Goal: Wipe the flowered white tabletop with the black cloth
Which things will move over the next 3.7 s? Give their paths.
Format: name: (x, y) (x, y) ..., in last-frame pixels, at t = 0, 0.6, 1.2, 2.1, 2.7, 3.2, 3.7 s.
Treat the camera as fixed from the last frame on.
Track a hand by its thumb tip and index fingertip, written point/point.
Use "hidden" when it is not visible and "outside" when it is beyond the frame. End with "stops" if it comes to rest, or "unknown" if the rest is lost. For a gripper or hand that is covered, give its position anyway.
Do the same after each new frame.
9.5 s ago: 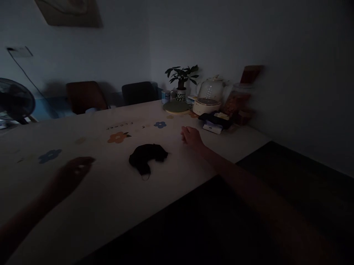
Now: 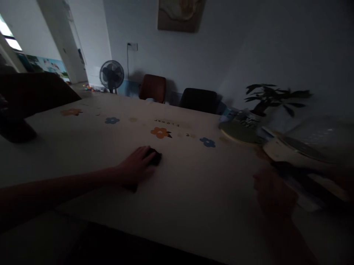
black cloth: (149, 160) (229, 178) (168, 136) (147, 124) (161, 132) (174, 139) (176, 149)
left hand: (152, 169)/(154, 154) (226, 175)/(231, 171) (173, 130)/(173, 126) (151, 121)/(148, 124) unknown
right hand: (263, 170)/(255, 179) (283, 174)/(267, 181) (279, 172)/(266, 181) (277, 174)/(264, 181) unknown

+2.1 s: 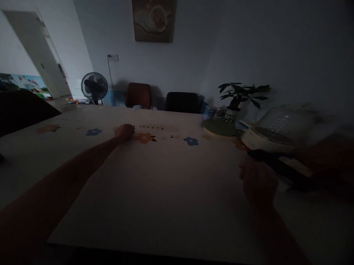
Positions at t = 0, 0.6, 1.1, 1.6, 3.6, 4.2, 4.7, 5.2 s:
black cloth: (131, 131) (145, 137) (158, 142) (160, 152) (161, 142) (180, 143) (203, 177) (178, 202)

